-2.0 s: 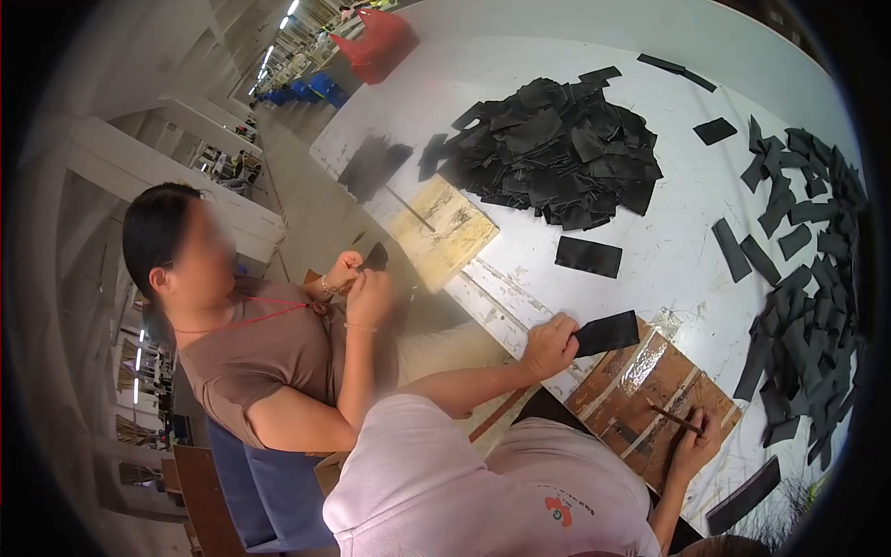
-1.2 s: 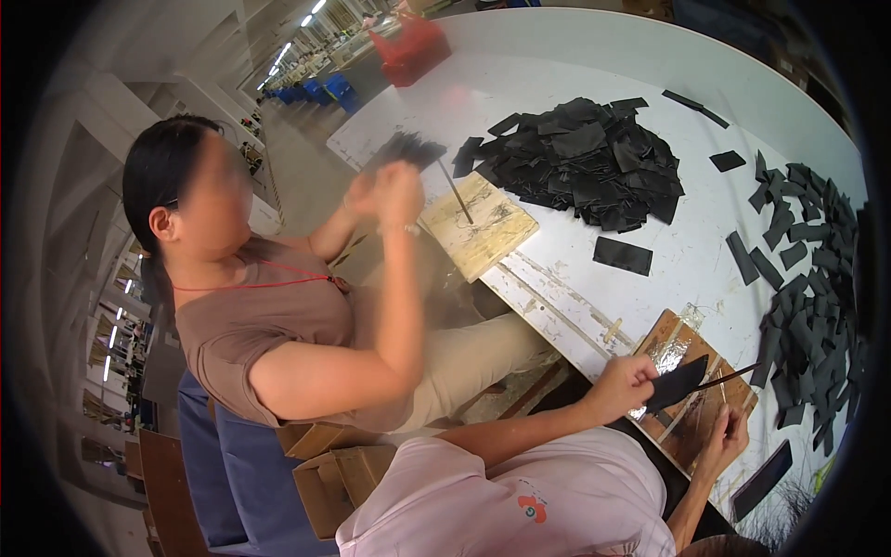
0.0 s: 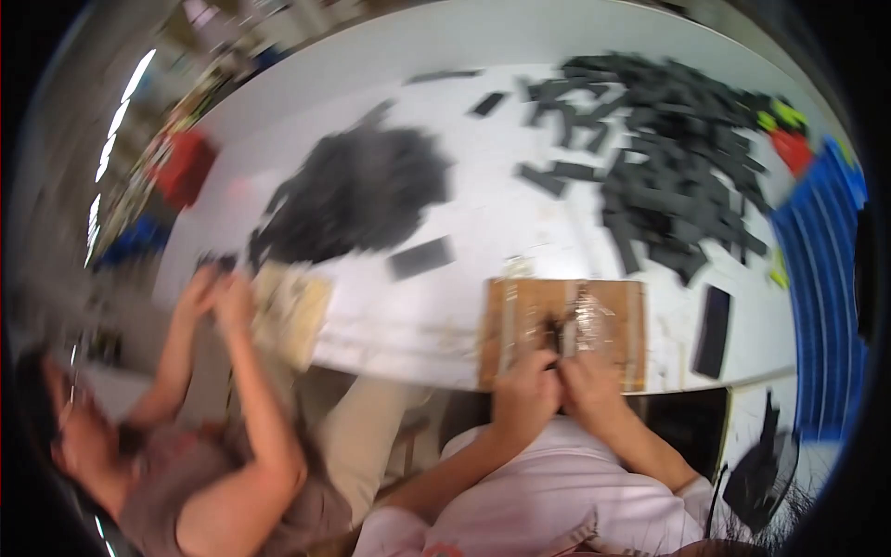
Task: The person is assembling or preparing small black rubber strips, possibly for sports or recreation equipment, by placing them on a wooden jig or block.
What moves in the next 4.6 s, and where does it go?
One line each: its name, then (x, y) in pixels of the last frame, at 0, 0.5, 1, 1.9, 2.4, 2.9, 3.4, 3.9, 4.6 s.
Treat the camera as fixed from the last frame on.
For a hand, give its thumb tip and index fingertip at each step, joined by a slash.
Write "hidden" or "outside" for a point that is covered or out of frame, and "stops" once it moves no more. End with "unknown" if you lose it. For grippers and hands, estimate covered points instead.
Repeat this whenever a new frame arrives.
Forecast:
black rectangular fabric sleeve: (553, 338) (549, 345) (545, 348) (539, 390) (547, 408) (550, 404) (551, 409) (550, 402) (556, 394)
left hand: (548, 371)/(550, 356) (551, 385)/(549, 360) (541, 361)/(537, 351) (528, 373)/(538, 361) (519, 408)/(527, 388) (522, 387)/(533, 378) (529, 393)/(533, 385) (524, 394)/(529, 387) (531, 375)/(532, 363)
right hand: (565, 383)/(566, 372) (558, 376)/(559, 367) (554, 356)/(552, 366) (547, 385)/(554, 352) (549, 399)/(551, 391) (549, 395)/(554, 392) (547, 400)/(552, 398) (551, 391)/(556, 392) (559, 387)/(562, 384)

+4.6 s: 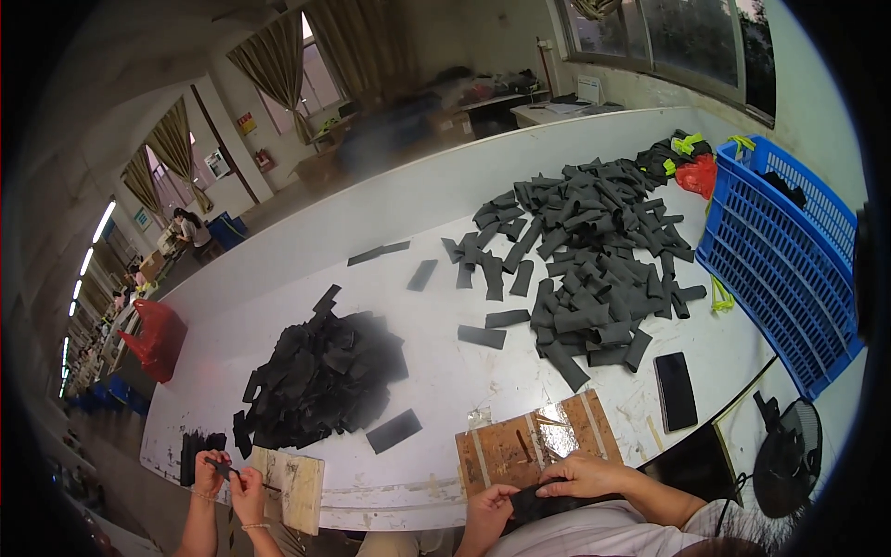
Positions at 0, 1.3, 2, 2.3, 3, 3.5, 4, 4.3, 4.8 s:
black rectangular fabric sleeve: (543, 501) (546, 490) (557, 488) (559, 487) (548, 471) (549, 474) (540, 465) (538, 459) (548, 482)
left hand: (515, 495)/(515, 485) (519, 496)/(523, 495) (532, 500)/(534, 500) (538, 498)/(539, 499) (549, 476)/(542, 478) (540, 478)/(536, 479) (537, 476)/(533, 468) (533, 470)/(530, 466) (538, 492)/(540, 472)
right hand: (540, 495)/(546, 492) (565, 470)/(570, 471) (570, 456)/(578, 460) (575, 454)/(582, 458) (549, 475)/(554, 469) (551, 473)/(551, 469) (548, 463)/(549, 463) (546, 455)/(549, 460) (548, 460)/(552, 467)

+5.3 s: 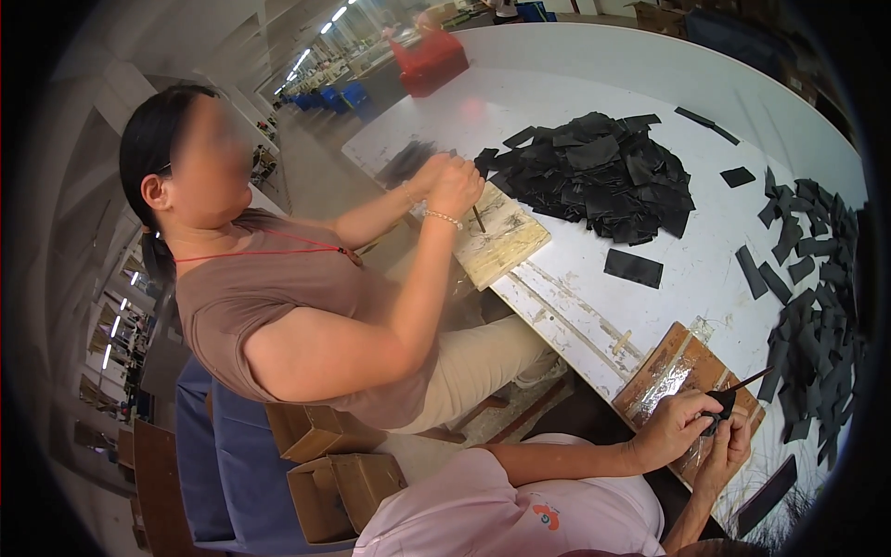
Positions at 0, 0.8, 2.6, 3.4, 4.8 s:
black rectangular fabric sleeve: (718, 409) (671, 459) (738, 378) (735, 375) (730, 384)
left hand: (706, 419)/(716, 404) (678, 444)/(690, 436) (730, 374)/(736, 364) (741, 381)/(747, 373) (736, 391)/(744, 383)
right hand: (723, 418)/(719, 428) (701, 431)/(694, 441) (740, 384)/(743, 380) (728, 398)/(736, 381) (715, 405)/(721, 388)

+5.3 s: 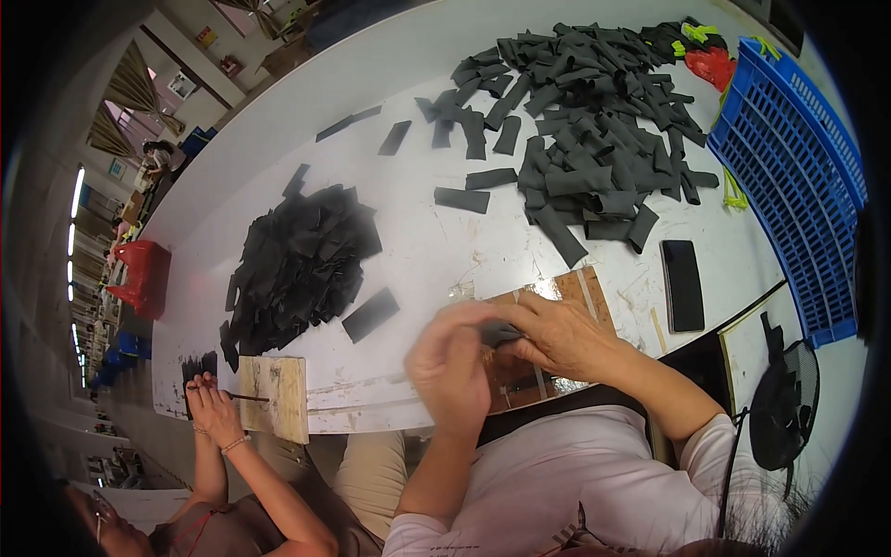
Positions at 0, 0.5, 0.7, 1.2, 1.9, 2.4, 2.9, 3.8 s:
black rectangular fabric sleeve: (497, 333) (491, 337) (492, 339) (484, 329) (490, 314) hidden hidden hidden
black rectangular fabric sleeve: (370, 315) (370, 315) (370, 315) (370, 315) (370, 315) (376, 313) (474, 394) (539, 402)
left hand: (470, 330)/(475, 317) (469, 336)/(471, 317) (490, 337)/(486, 316) (469, 321)/(470, 312) (471, 307)/(480, 298) (373, 314)/(363, 303) (469, 393)/(465, 380) (509, 406)/(504, 399)
right hand: (522, 338)/(501, 316) (519, 349)/(523, 335) (537, 355)/(533, 323) (515, 340)/(513, 326) (516, 341)/(515, 322) (580, 186)/(566, 189) (489, 405)/(478, 365) (538, 403)/(542, 390)

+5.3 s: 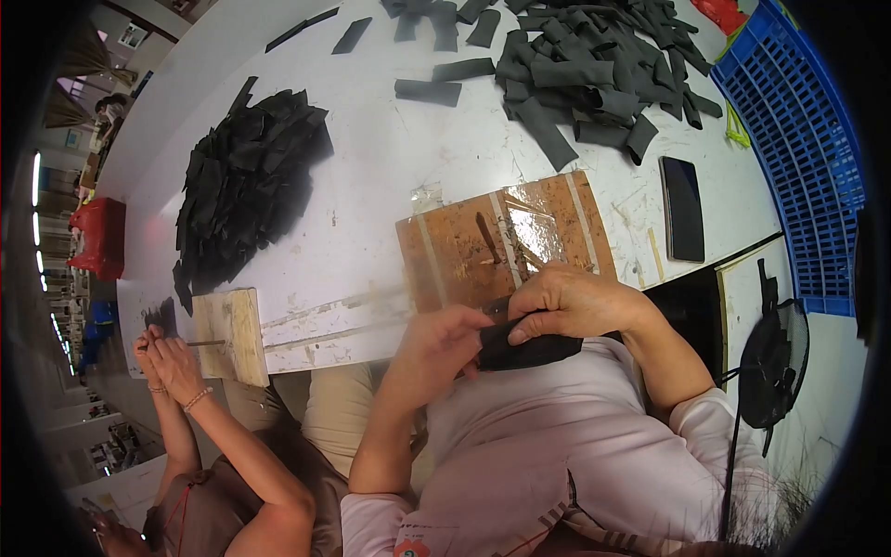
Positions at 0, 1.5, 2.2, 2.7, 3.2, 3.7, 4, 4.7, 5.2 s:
black rectangular fabric sleeve: (526, 341) (442, 296) (469, 266) (475, 325) (461, 325) (504, 449) (492, 227) (457, 225) (488, 246)
left hand: (480, 340)/(490, 331) (480, 311)/(472, 301) (487, 286)/(478, 272) (520, 313)/(506, 263) (507, 280)/(501, 273) (517, 415)/(549, 352) (433, 238)/(457, 182) (415, 218)/(426, 198) (477, 252)/(463, 229)
right hand: (514, 343)/(522, 332) (511, 305)/(507, 297) (509, 280)/(520, 289) (545, 285)/(547, 284) (531, 272)/(545, 277) (539, 343)/(543, 347) (512, 191)/(521, 217) (469, 210)/(480, 235) (486, 224)/(496, 243)

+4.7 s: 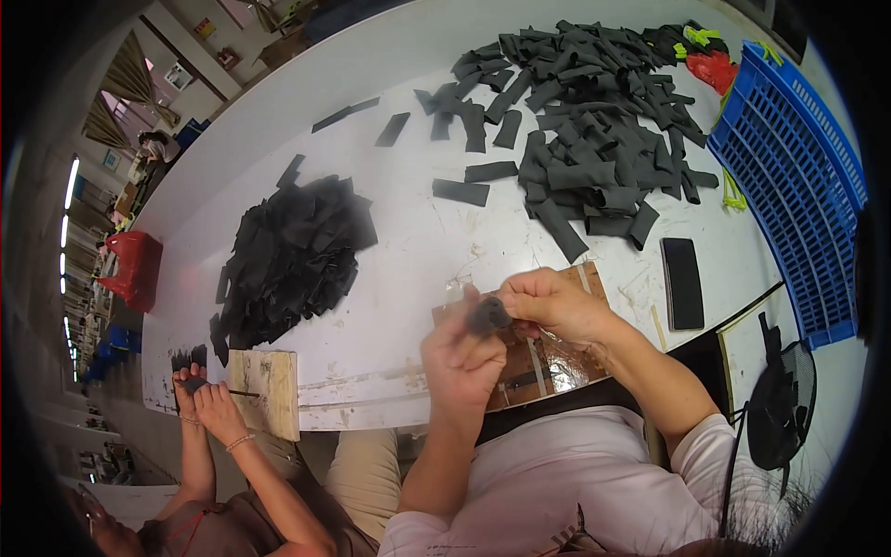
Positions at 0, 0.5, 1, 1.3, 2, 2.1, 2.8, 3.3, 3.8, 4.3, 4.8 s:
black rectangular fabric sleeve: (489, 315) (509, 333) (513, 324) (475, 318) (515, 311) (510, 316) (493, 327) (516, 324) (506, 326) (491, 326) (511, 321)
left hand: (453, 307)/(463, 292) (502, 335)/(492, 317) (503, 329)/(497, 309) (439, 323)/(445, 316) (527, 320)/(524, 306) (522, 321)/(521, 310) (479, 331)/(488, 315) (534, 334)/(533, 324) (482, 322)/(481, 307) (477, 317)/(479, 305) (502, 318)/(504, 307)
right hand: (496, 302)/(505, 322) (510, 312)/(517, 328) (523, 303)/(522, 303) (518, 330)/(515, 307) (523, 334)/(524, 325) (525, 332)/(525, 322) (520, 333)/(514, 320) (522, 344)/(522, 336) (519, 339)/(522, 325) (515, 342)/(522, 330) (524, 334)/(535, 331)

